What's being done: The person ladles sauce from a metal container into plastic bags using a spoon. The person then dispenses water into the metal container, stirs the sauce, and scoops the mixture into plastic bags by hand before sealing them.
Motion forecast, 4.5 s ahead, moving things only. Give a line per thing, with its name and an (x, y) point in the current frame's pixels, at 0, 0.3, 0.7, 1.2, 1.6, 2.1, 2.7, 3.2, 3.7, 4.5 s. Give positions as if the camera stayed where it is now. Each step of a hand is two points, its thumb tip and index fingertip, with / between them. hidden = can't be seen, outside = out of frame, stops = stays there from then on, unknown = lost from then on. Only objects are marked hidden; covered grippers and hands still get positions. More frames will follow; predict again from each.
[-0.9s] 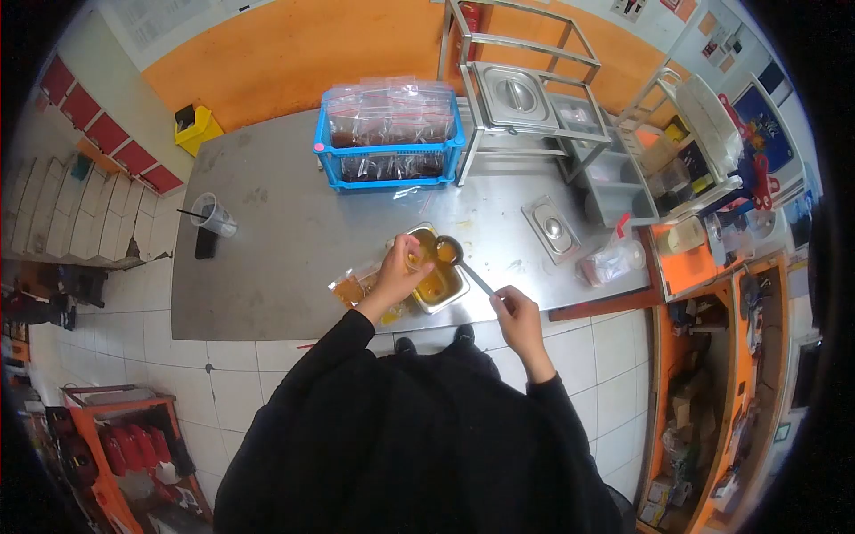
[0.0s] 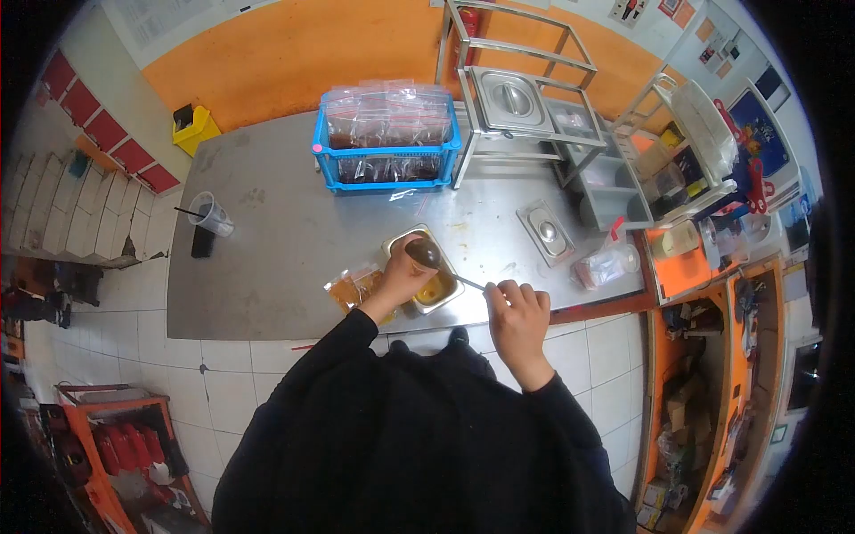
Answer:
metal ladle spoon: (446, 270) (458, 292) (451, 293) (442, 295) (442, 295) (442, 295) (438, 285) (435, 279) (462, 275) (451, 292)
small clear zip bag of sauce: (413, 256) (415, 259) (425, 263) (428, 257) (429, 240) (432, 224) (415, 251) (393, 274) (413, 279) (419, 269)
rectangular metal sauce container: (426, 271) (426, 271) (426, 271) (426, 271) (426, 271) (426, 271) (426, 271) (426, 271) (443, 269) (446, 266)
left hand: (436, 270)/(420, 238) (430, 268)/(416, 247) (431, 265)/(420, 246) (419, 246)/(420, 240) (420, 227)/(420, 223) (444, 230)/(429, 202) (424, 252)/(407, 237) (402, 269)/(387, 267) (425, 274)/(411, 273) (430, 265)/(417, 261)
right hand: (497, 297)/(493, 291) (488, 306)/(490, 308) (431, 276)/(433, 265) (446, 249)/(448, 244) (454, 236)/(455, 234) (451, 215)/(453, 213) (425, 254)/(428, 240) (456, 287)/(455, 282) (492, 292)/(485, 284) (478, 302)/(479, 299)

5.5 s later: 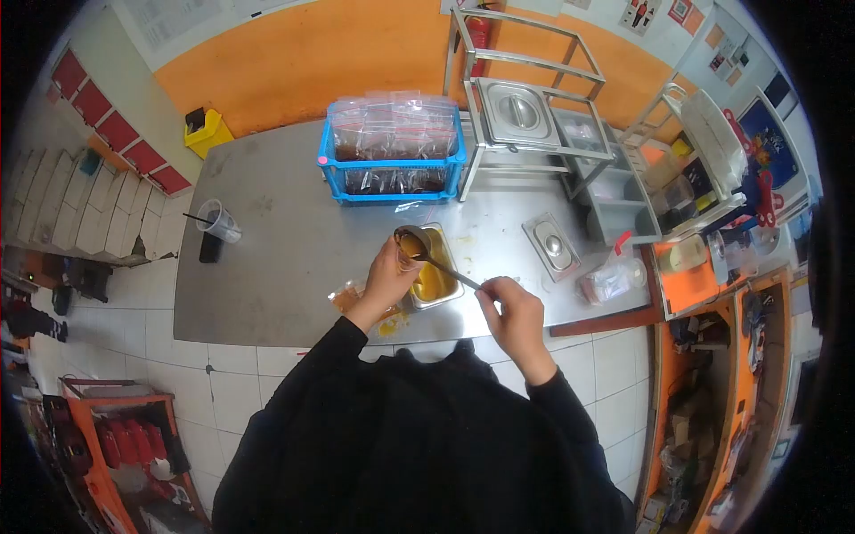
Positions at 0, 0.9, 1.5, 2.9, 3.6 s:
metal ladle spoon: (444, 268) (459, 279) stops
small clear zip bag of sauce: (407, 259) (409, 265) (426, 258) (397, 263) (364, 285)
left hand: (420, 264)/(405, 246) (421, 270)/(405, 260) (423, 260)/(416, 247) (382, 251)/(382, 250) (351, 268)/(352, 266)
right hand: (482, 293)/(488, 292) (484, 293)/(490, 290) (442, 255)/(442, 249) (437, 254)/(433, 217) (472, 285)/(485, 249)

